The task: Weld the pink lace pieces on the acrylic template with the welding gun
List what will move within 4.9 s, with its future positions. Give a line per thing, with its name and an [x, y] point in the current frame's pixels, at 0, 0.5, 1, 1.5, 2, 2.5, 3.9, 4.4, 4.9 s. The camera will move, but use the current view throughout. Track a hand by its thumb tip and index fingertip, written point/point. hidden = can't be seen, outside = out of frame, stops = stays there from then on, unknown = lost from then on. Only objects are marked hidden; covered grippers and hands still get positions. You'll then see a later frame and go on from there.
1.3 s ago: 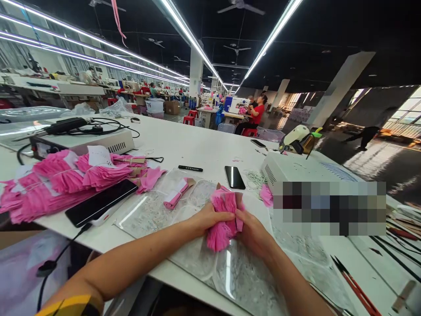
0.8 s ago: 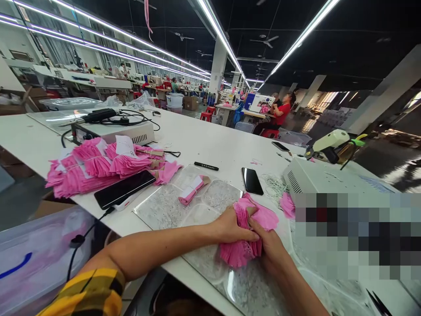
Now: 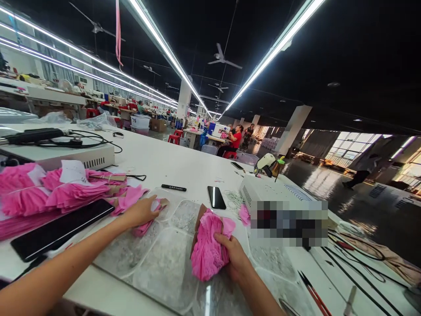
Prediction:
large stack of pink lace with brown paper dividers: [210, 244] [209, 241] [208, 242] [204, 243] [207, 248] [209, 246] hidden [173, 225] [166, 226]
small pink bundle with white label: [151, 213] [137, 210] stops
red thread snips: [316, 295] [316, 295] [316, 295] [316, 295] [316, 295] [316, 295] [316, 295] [300, 266] [287, 244]
left hand: [158, 208]/[157, 196] [207, 229]/[207, 231] [214, 228]/[214, 226] [205, 235]/[202, 232] [207, 244]/[205, 223] [208, 244]/[207, 221] unknown
right hand: [216, 233]/[213, 230] [219, 234]/[215, 230] [216, 234]/[214, 228] [216, 238]/[211, 229] [213, 238]/[211, 232] [213, 237]/[212, 232] [242, 234]/[239, 224] unknown

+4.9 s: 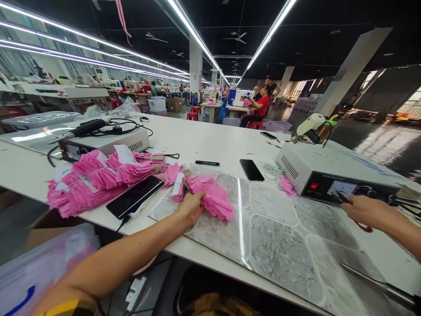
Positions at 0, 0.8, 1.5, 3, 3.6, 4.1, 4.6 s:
large stack of pink lace with brown paper dividers: [210, 196] [212, 201] [206, 206] stops
red thread snips: [354, 211] [233, 207] [237, 195] [266, 186] [277, 181] [277, 191] [271, 189]
thin stack of scalloped pink lace: hidden hidden [223, 194] [246, 188] [252, 180] [245, 188] [249, 187]
left hand: [207, 193]/[205, 186] [194, 196]/[202, 189] [214, 187]/[216, 188] [240, 195]/[241, 191] [262, 163]/[259, 166] [232, 185]/[229, 188] [237, 195]/[236, 195]
right hand: [328, 193]/[334, 201] [224, 211]/[230, 215] [233, 204]/[231, 203] [264, 195]/[259, 191] [258, 181]/[264, 178] [273, 195]/[268, 193] [265, 195]/[260, 194]

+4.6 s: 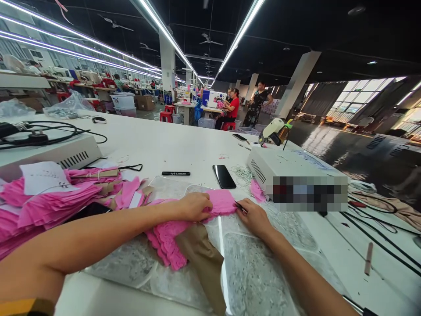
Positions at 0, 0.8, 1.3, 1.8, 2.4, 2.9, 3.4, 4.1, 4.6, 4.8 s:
red thread snips: [241, 208] [231, 204] [228, 205] [229, 205] [233, 203] [233, 200] [239, 209] [229, 221] [227, 219] [227, 218]
thin stack of scalloped pink lace: [221, 203] [215, 208] [214, 210] [216, 213] [216, 212] [217, 213] [219, 211] [216, 211] stops
left hand: [208, 215]/[207, 215] [215, 206]/[215, 210] [215, 209]/[214, 213] [215, 207]/[213, 211] [212, 205]/[209, 209] [219, 212]/[212, 211] [222, 208]/[216, 209] [222, 209]/[217, 211] stops
right hand: [237, 209]/[233, 207] [219, 207]/[225, 220] [220, 210]/[228, 217] [225, 211]/[227, 214] [222, 209]/[224, 208] [222, 209]/[227, 201] [233, 197]/[229, 201] [225, 210]/[221, 220] stops

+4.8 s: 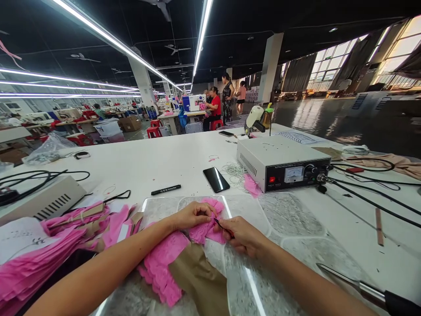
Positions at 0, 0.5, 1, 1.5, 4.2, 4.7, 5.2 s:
red thread snips: [223, 228] [228, 226] [219, 201] [221, 199] [214, 247] [185, 285] [202, 234]
thin stack of scalloped pink lace: [209, 223] [211, 224] [215, 224] [216, 226] [204, 213] stops
thin stack of scalloped pink lace: hidden hidden hidden hidden hidden [163, 262] [176, 244]
left hand: [214, 221]/[213, 224] [215, 221]/[212, 225] [212, 224]/[208, 225] [210, 224]/[211, 226] outside [140, 272]/[155, 263] [151, 250]/[156, 248]
right hand: [219, 220]/[215, 231] [224, 216]/[221, 227] [224, 213]/[208, 193] [222, 205]/[213, 203] [203, 260]/[208, 259] [174, 295]/[182, 299] [187, 244]/[196, 246]

